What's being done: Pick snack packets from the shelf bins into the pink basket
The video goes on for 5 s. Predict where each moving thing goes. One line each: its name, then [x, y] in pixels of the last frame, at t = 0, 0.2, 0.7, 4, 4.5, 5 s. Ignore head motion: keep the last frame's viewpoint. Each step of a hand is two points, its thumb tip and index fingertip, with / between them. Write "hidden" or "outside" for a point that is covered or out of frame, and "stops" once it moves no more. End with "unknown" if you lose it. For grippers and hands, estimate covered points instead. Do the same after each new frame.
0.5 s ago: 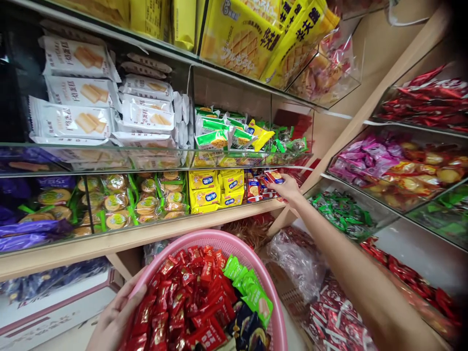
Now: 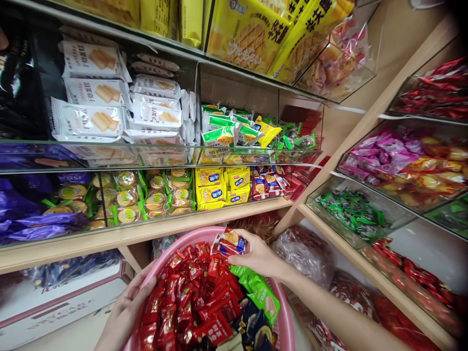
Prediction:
red and blue biscuit packet: [231, 244] [218, 241] [215, 255] [213, 267] stops
red and blue biscuit packet: hidden hidden hidden [287, 174] [287, 183] [258, 225]
right hand: [230, 255]/[227, 231] [218, 255]/[218, 230] [216, 269]/[217, 245] [290, 174]/[289, 171] [294, 195]/[289, 183] [262, 231]/[255, 216]

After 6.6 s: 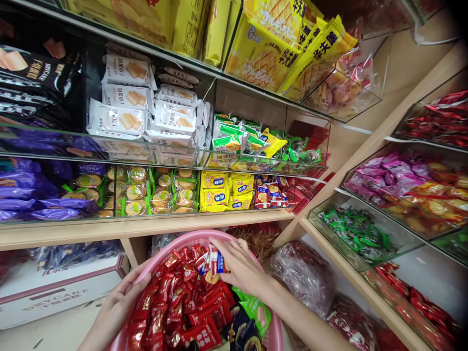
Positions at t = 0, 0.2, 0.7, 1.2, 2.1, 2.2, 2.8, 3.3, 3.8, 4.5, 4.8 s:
pink plastic basket: [197, 296] [198, 296] [197, 296] [195, 302] stops
red and blue biscuit packet: [217, 260] [217, 259] [218, 257] [218, 256] [198, 274] [197, 274] [207, 262] [199, 268] [202, 262] [219, 248] [213, 251]
right hand: [221, 271]/[211, 238] [218, 268]/[195, 261] [217, 266]/[195, 260] [216, 267]/[219, 233] [203, 289]/[194, 249] [205, 287]/[192, 249] [205, 280]/[209, 232] [201, 283]/[210, 243] [209, 276]/[211, 234] [217, 262]/[230, 222] [216, 265]/[220, 224]

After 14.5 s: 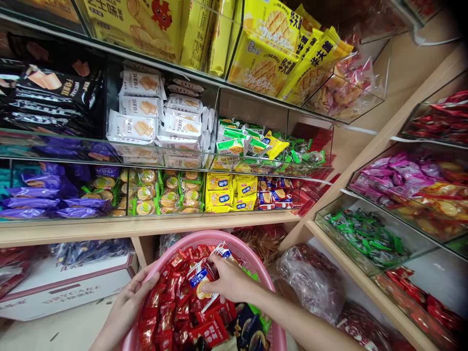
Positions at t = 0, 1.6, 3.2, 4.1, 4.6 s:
pink plastic basket: [203, 297] [204, 293] [208, 281] [205, 293] [205, 294]
red and blue biscuit packet: [200, 280] [210, 277] [210, 277] hidden hidden
red and blue biscuit packet: hidden hidden [271, 186] [210, 275] [212, 278]
right hand: [202, 291]/[206, 267] [237, 253]/[234, 239] [275, 180]/[280, 179] [218, 278]/[216, 258] [220, 278]/[216, 261]

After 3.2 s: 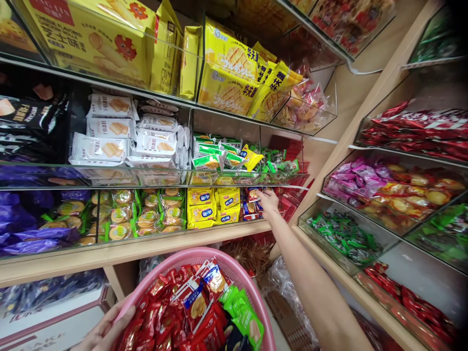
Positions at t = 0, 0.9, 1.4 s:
pink plastic basket: [194, 307] [189, 323] [189, 324]
red and blue biscuit packet: [254, 196] [194, 301] [196, 304]
right hand: [257, 190]/[262, 189] [203, 303]/[200, 280] [205, 303]/[200, 284]

